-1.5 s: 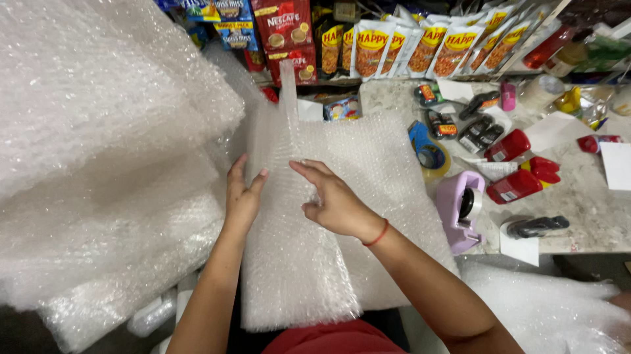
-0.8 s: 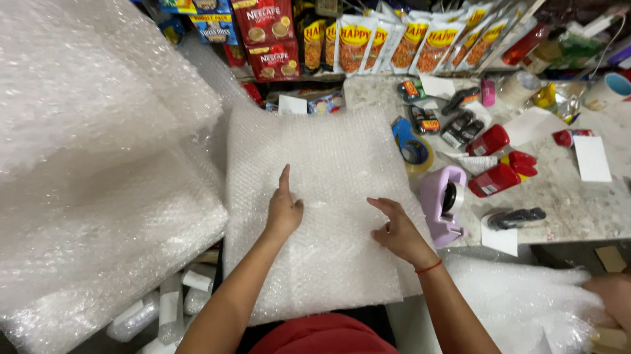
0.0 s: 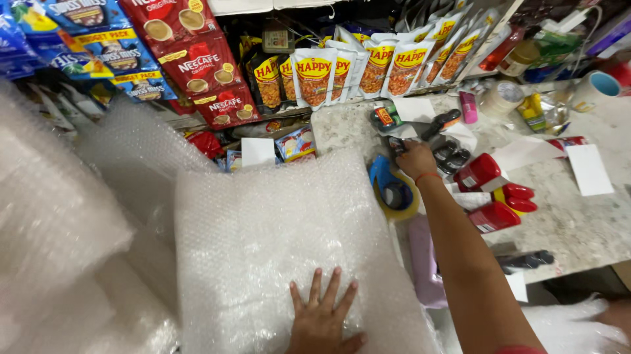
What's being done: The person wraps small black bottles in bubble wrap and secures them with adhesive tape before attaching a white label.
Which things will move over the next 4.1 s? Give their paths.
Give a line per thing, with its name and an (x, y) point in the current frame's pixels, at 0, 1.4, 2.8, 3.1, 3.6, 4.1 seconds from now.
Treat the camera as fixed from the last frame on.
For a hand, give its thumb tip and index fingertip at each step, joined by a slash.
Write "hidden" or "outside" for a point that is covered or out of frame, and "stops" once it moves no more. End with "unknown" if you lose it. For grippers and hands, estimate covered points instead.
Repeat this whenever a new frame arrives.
twin pack of small black bottles: (399, 148) outside outside outside outside outside
white barcode label: hidden (358, 332) (454, 352) (454, 333) hidden hidden
left hand: (370, 337)/(355, 279) outside/(295, 286) outside/(312, 317) outside/(301, 313) outside/(305, 314) outside/(279, 313)
right hand: (400, 155)/(405, 142) (422, 343)/(410, 345) (446, 306)/(447, 303) (463, 301)/(469, 302) (429, 292)/(432, 293) (430, 341)/(438, 298)

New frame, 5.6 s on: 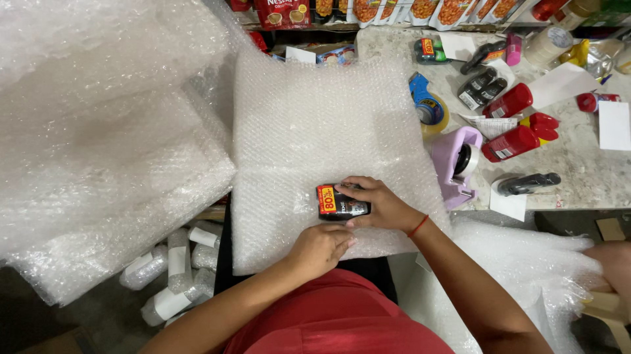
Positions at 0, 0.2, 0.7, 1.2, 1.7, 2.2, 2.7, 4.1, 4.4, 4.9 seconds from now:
twin pack of small black bottles: (343, 201) (343, 199) (350, 200) (345, 196) (337, 185) (349, 160) (344, 161) (329, 103) hidden hidden
bubble wrap sheet: (330, 167) (331, 165) (334, 165) (340, 175) (333, 165) (344, 155) (341, 150) (329, 100) (321, 95) (393, 83)
left hand: (353, 243)/(349, 242) (351, 232)/(349, 230) (348, 223)/(337, 217) (348, 190)/(330, 186) (343, 167)/(317, 181) (349, 165)/(334, 153) (334, 141)/(327, 144) (328, 88)/(311, 96) (323, 99)/(310, 92) (279, 169)/(273, 160)
right hand: (350, 227)/(336, 188) (353, 226)/(336, 189) (354, 212)/(341, 190) (376, 182)/(377, 181) (343, 197)/(345, 170) (345, 172)/(346, 152) (336, 145)/(348, 136) (338, 93)/(346, 83) (327, 115)/(323, 83) (426, 106)/(418, 80)

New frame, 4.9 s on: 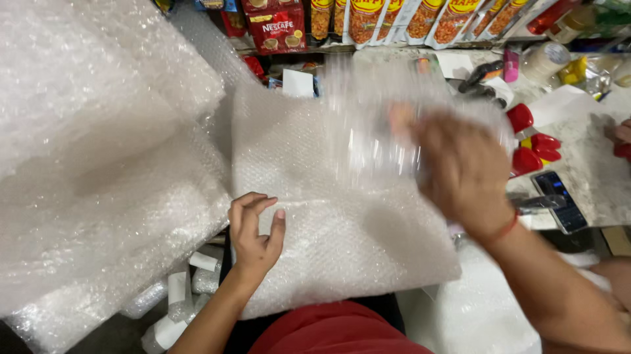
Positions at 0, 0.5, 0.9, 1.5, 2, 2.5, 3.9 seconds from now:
bubble wrap sheet: (394, 133) (357, 283) (366, 228) (367, 215) (363, 228) (365, 230) (356, 220)
blue tape dispenser with clear tape roll: (427, 125) (427, 125) (427, 125) (427, 125) (427, 125) (427, 125) (397, 221)
left hand: (279, 211)/(273, 201) (361, 324)/(361, 271) (356, 227)/(331, 209) (369, 204)/(359, 176) (362, 253)/(360, 195) (352, 231)/(362, 211) (361, 216)/(346, 206)
right hand: (428, 153)/(420, 131) (385, 291)/(373, 263) (373, 240)/(367, 218) (365, 230)/(365, 192) (364, 243)/(354, 221) (382, 236)/(381, 220) (424, 212)/(407, 206)

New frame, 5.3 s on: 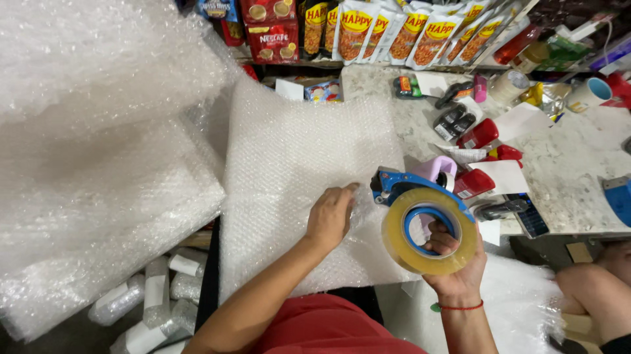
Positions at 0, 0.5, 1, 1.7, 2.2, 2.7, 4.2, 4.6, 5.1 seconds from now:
bubble wrap sheet: (355, 208) (358, 211) (356, 214) (359, 210) (345, 215) (354, 201) (341, 189) (358, 194) (363, 226)
blue tape dispenser with clear tape roll: (426, 221) (404, 234) (405, 247) (474, 244) (390, 237) (395, 263) (403, 136) (391, 153) (391, 153)
left hand: (351, 202)/(355, 188) (366, 213)/(366, 205) (373, 225)/(362, 225) (353, 229)/(353, 226) (349, 228)/(348, 232) (340, 214)/(342, 180) (322, 206)/(313, 171) (345, 224)/(324, 181) (356, 252)/(337, 214)
right hand: (475, 220)/(447, 227) (444, 231)/(421, 237) (449, 244)/(420, 252) (535, 250)/(489, 247) (407, 250)/(397, 231) (411, 266)/(397, 255) (397, 169)/(405, 158) (363, 235)/(368, 181) (361, 247)/(398, 216)

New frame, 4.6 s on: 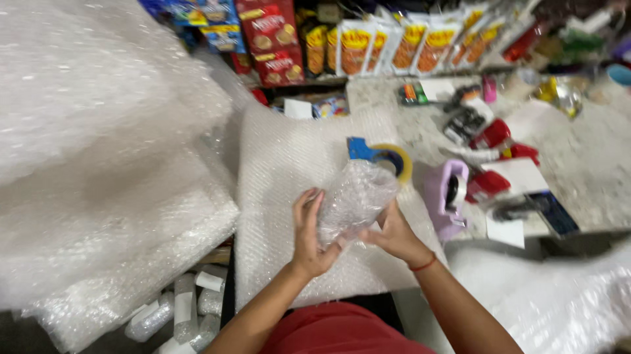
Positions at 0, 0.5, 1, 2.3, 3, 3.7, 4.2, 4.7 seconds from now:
bubble wrap sheet: (355, 202) (365, 232) (358, 236) (353, 230) (352, 229) (357, 235) (348, 221) (338, 217)
blue tape dispenser with clear tape roll: (383, 159) (383, 159) (383, 159) (383, 159) (406, 149) (425, 254) (394, 275) (394, 173)
left hand: (346, 231)/(320, 192) (359, 259)/(335, 223) (363, 262)/(359, 239) (366, 234)/(358, 210) (357, 235)/(351, 232) (378, 243)/(353, 202) (338, 216)/(352, 208) (336, 208)/(330, 202)
right hand: (364, 241)/(365, 188) (366, 253)/(399, 219) (375, 252)/(366, 234) (369, 230)/(368, 220) (418, 152)/(417, 152) (472, 225)/(438, 240) (435, 248)/(403, 260) (404, 195)/(403, 189)

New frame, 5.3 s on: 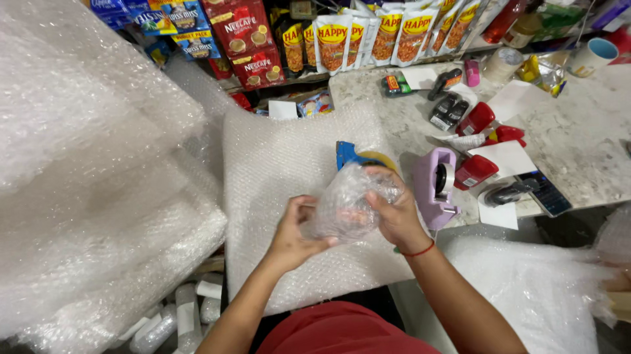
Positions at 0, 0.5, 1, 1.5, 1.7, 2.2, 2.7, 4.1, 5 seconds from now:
bubble wrap sheet: (345, 206) (356, 219) (356, 219) (354, 217) (352, 220) (352, 220) (352, 211) (322, 198) (339, 197)
blue tape dispenser with clear tape roll: (363, 159) (363, 159) (363, 159) (363, 159) (363, 159) (363, 159) (363, 159) (379, 240) (412, 244)
left hand: (338, 241)/(317, 197) (357, 246)/(340, 200) (354, 248)/(351, 217) (362, 232)/(351, 223) (358, 225)/(341, 185) (348, 211)/(357, 197) (347, 212)/(346, 198) (324, 190)/(324, 187) (349, 202)/(320, 155)
right hand: (370, 199)/(368, 177) (369, 252)/(377, 240) (372, 237)/(376, 209) (364, 222)/(368, 193) (362, 223)/(351, 202) (357, 226)/(356, 202) (370, 200)/(366, 187) (415, 215)/(391, 231) (465, 231)/(426, 235)

